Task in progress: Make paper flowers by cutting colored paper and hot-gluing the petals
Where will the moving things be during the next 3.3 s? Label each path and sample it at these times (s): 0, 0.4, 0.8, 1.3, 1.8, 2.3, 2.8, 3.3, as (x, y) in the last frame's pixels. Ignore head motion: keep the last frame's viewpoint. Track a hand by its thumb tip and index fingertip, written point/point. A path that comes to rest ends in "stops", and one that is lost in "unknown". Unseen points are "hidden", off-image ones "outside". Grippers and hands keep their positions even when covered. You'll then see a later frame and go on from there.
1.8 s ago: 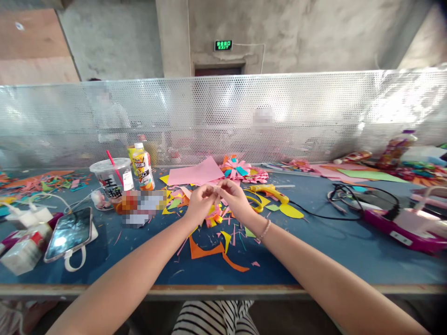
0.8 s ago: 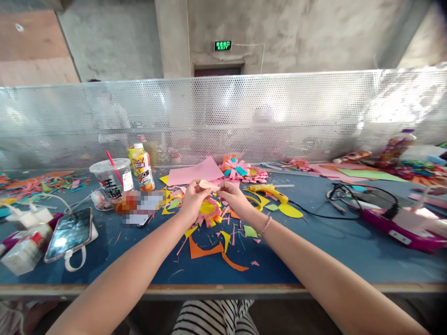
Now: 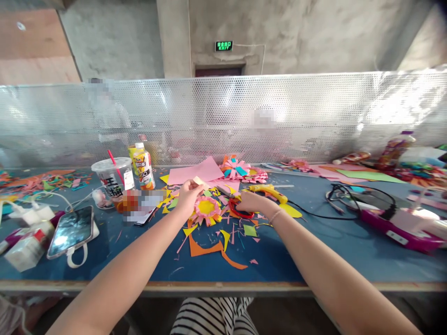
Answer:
pale pink paper strip: (200, 182) (197, 179) (195, 175) (195, 175) (195, 175) (195, 174) (199, 176) (199, 177)
red-handled scissors: (237, 210) (232, 188) (225, 190) (222, 195) stops
left hand: (205, 185)/(200, 184) (203, 180)/(196, 181) (199, 176)/(193, 176) (200, 176)/(193, 177) (201, 177)/(195, 177) (200, 177)/(194, 179) (205, 181)/(200, 180) (206, 182)/(201, 181)
right hand: (240, 207)/(242, 208) (235, 191)/(237, 193) (220, 194)/(224, 196) (217, 197)/(224, 202) (216, 198)/(226, 202) (215, 197)/(226, 203) (216, 197)/(221, 204) (214, 197)/(219, 204)

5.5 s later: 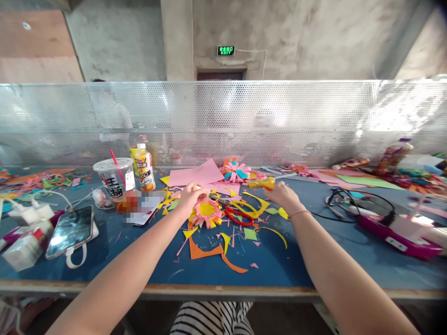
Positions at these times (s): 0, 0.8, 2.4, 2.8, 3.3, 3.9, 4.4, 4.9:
pale pink paper strip: (202, 190) (201, 189) (200, 186) (214, 187) (228, 182) (233, 187) stops
yellow hot glue gun: (265, 183) (232, 178) hidden (293, 195) stops
pink and yellow paper flower: (207, 210) (207, 210) (207, 210) (207, 210) (207, 210) (203, 203) (201, 195) (199, 189)
left hand: (208, 189)/(202, 187) (205, 191)/(205, 187) (204, 188)/(201, 184) (214, 198)/(215, 185) (208, 198)/(207, 189) (200, 192)/(199, 185) (201, 197)/(201, 178) (194, 190)/(196, 175)
right hand: (264, 190)/(271, 187) (235, 185)/(237, 174) unknown

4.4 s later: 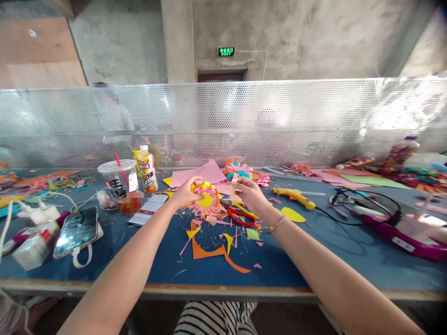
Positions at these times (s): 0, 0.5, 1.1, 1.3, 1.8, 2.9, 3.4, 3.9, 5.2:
pale pink paper strip: (233, 188) (233, 189) (228, 192) (228, 191) (223, 206) (239, 177) hidden hidden hidden
pink and yellow paper flower: (204, 195) (202, 190) (189, 182) (191, 182) (199, 186) (208, 188) (219, 192) (219, 192) (215, 186)
left hand: (203, 198)/(203, 179) (196, 191)/(198, 176) (186, 182)/(185, 170) (186, 180)/(184, 169) (191, 184)/(191, 170) (201, 187)/(199, 174) (212, 195)/(210, 180) (211, 194)/(209, 179) (204, 190)/(205, 189)
right hand: (233, 183)/(236, 185) (234, 182)/(237, 184) (230, 187)/(234, 186) (230, 187)/(234, 187) (225, 204)/(223, 200) (243, 175)/(246, 177) (230, 183)/(234, 185) (230, 184)/(235, 185) (230, 197)/(229, 196)

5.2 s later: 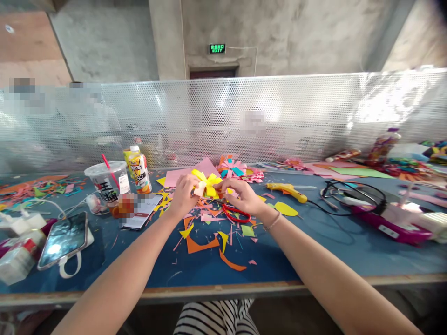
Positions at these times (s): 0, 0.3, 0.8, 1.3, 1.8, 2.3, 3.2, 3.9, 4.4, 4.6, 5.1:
right hand: (224, 195)/(223, 194) (220, 205)/(220, 202) (222, 199)/(213, 193) (220, 195)/(215, 185) (224, 187)/(214, 183) (222, 195)/(214, 179) (223, 188)/(214, 182) (222, 193)/(217, 174) (218, 191)/(216, 177) (217, 191)/(216, 174) (216, 192)/(217, 179)

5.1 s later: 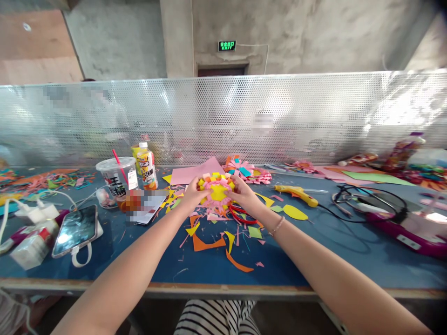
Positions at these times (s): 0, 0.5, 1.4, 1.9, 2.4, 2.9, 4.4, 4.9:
pink and yellow paper flower: (217, 189) (219, 192) (217, 197) (217, 196) (229, 183) (226, 184) (219, 189) (220, 189)
left hand: (212, 190)/(208, 180) (216, 192)/(210, 182) (212, 197)/(208, 188) (212, 192)/(207, 186) (203, 190)/(203, 183) (209, 186)/(211, 187) (214, 190)/(209, 184) (214, 193)/(208, 182)
right hand: (224, 191)/(224, 179) (227, 192)/(226, 179) (225, 198)/(223, 183) (224, 196)/(223, 185) (237, 181)/(240, 175) (234, 183)/(236, 177) (227, 188)/(227, 178) (228, 188)/(227, 176)

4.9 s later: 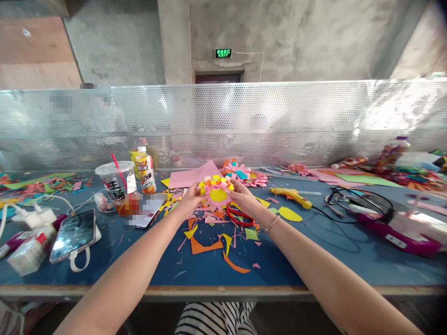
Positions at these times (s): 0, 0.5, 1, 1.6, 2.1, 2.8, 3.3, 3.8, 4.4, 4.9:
red-handled scissors: (237, 217) (237, 217) (237, 217) (237, 217) (237, 217) (237, 217) (238, 217) (241, 187) (237, 189) (228, 190)
pink and yellow paper flower: (217, 193) (218, 195) (216, 200) (217, 202) (215, 213) stops
orange paper rectangle: hidden hidden hidden hidden (193, 201) (193, 201) (193, 201) (194, 202) (196, 194) (198, 186)
small pale paper scrap: hidden hidden hidden hidden hidden (192, 193) (186, 176) (186, 192) hidden hidden
left hand: (211, 196)/(206, 186) (212, 197)/(207, 187) (208, 196)/(208, 188) (200, 192)/(202, 192) (190, 202)/(191, 197) (192, 194)/(194, 190) (183, 186)/(186, 180) (198, 207)/(192, 203) (191, 195)/(192, 198) (188, 177)/(191, 178)
right hand: (225, 191)/(224, 179) (229, 185)/(226, 183) (223, 192)/(223, 190) (224, 193)/(224, 193) (233, 197)/(230, 195) (239, 208)/(240, 205) (243, 216)/(240, 212) (246, 195)/(249, 192) (233, 192)/(236, 190) (226, 195)/(229, 189)

